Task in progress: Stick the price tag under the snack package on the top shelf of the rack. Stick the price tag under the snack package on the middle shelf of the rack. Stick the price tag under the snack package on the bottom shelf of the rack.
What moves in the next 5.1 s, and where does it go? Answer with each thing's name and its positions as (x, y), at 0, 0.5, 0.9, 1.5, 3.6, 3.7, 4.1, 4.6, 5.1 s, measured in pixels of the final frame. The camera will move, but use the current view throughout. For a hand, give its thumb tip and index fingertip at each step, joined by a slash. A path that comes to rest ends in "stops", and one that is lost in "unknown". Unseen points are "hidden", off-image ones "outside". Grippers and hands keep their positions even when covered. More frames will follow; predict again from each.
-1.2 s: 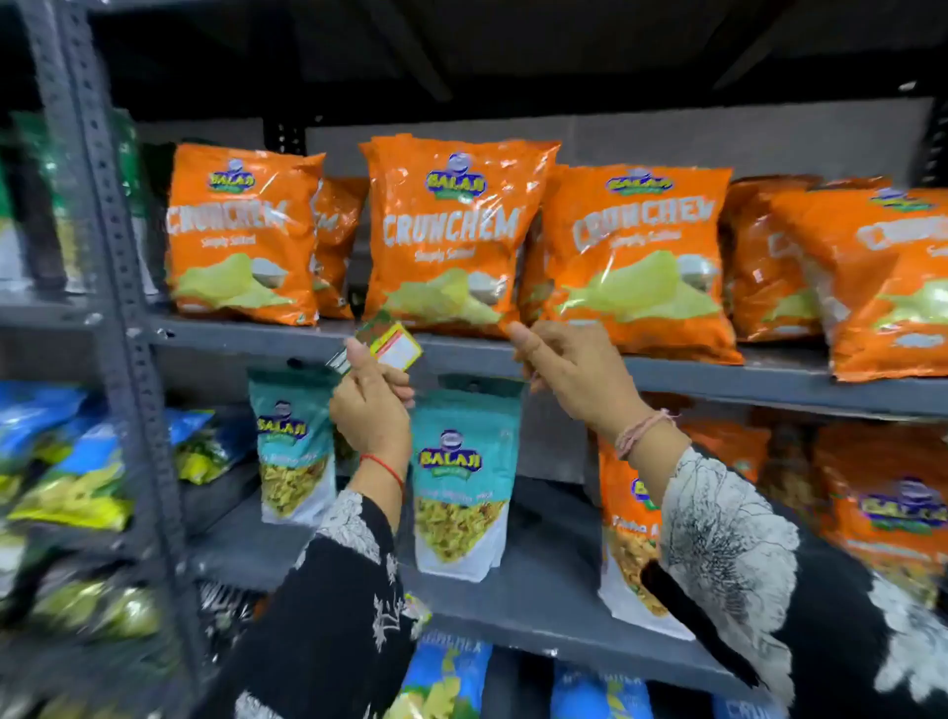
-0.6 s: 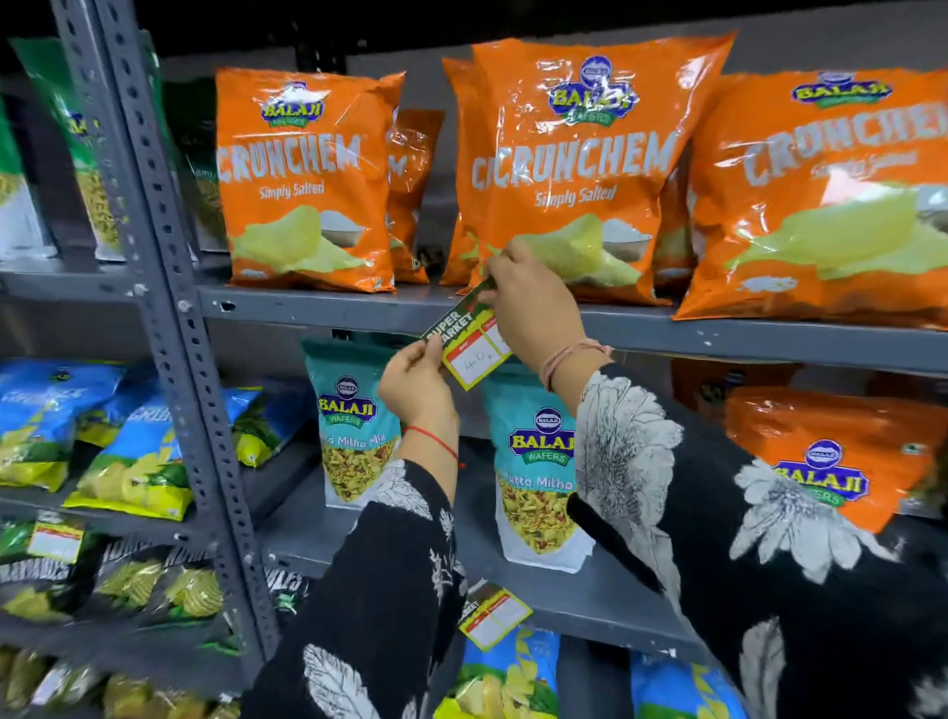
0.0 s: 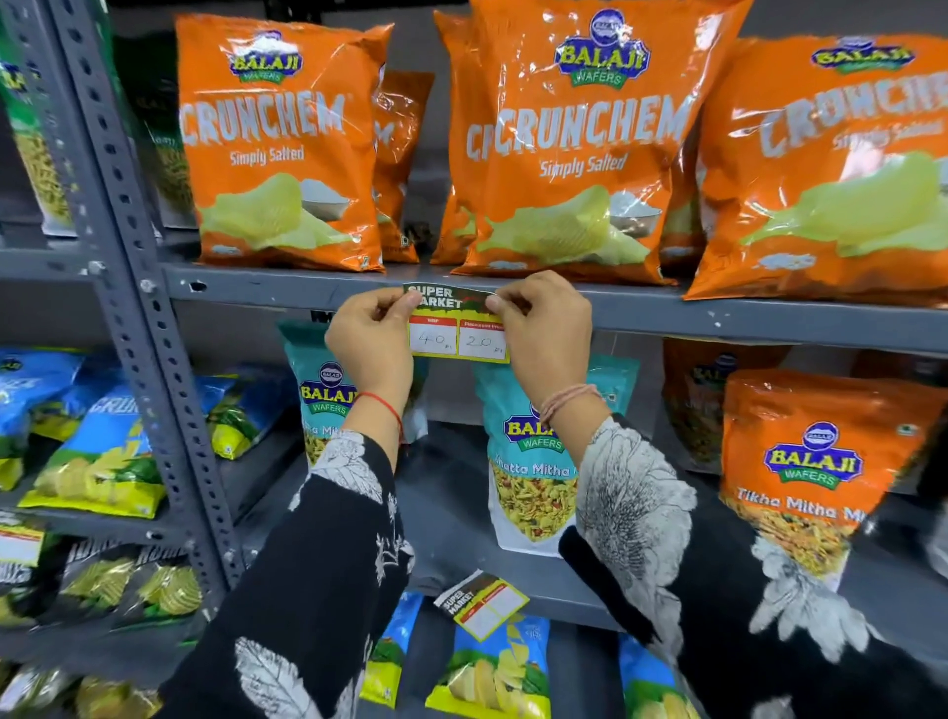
yellow-edged supermarket price tag: (456, 323) (459, 322) (461, 348) stops
yellow-edged supermarket price tag: (481, 605) (481, 605) (481, 605) (481, 605) (467, 608) (461, 614) (439, 612) (450, 607) (452, 608)
left hand: (413, 287)/(404, 291) (412, 288)/(395, 302) (619, 446)/(619, 440) outside unknown
right hand: (495, 294)/(497, 300) (507, 293)/(540, 278) (829, 413)/(828, 388) outside (484, 575)/(474, 573) (495, 596)/(485, 594) (476, 611)/(473, 609) (477, 589)/(502, 581) outside/(690, 681)

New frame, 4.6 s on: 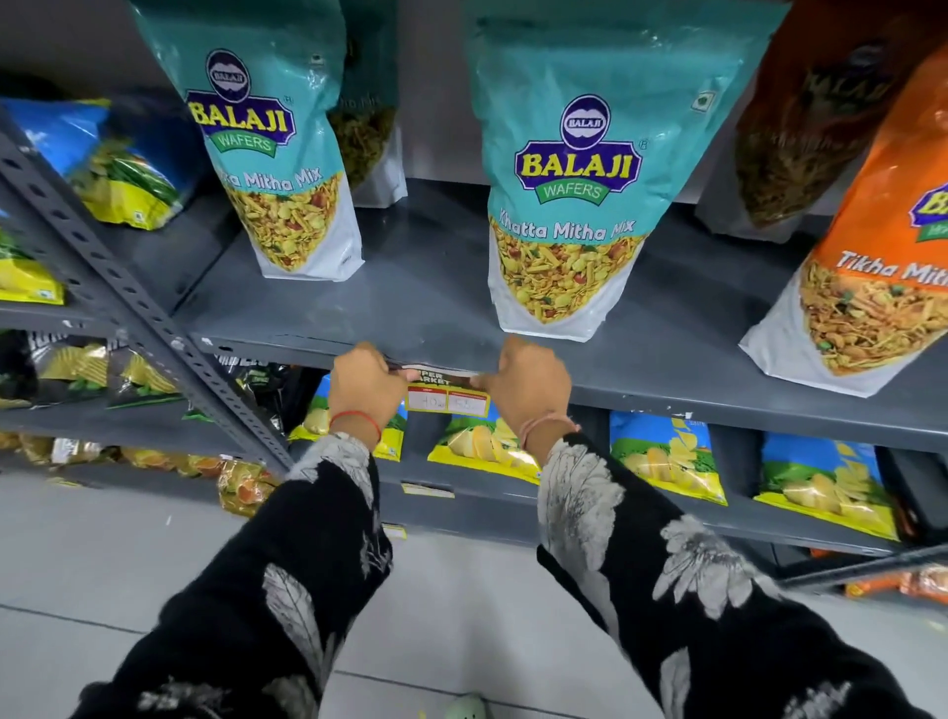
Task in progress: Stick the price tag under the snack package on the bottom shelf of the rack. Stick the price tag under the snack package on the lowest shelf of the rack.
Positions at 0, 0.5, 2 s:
left hand: (415, 370)/(384, 378) (529, 484)/(524, 469) outside
right hand: (476, 375)/(504, 367) (693, 516)/(705, 458) outside

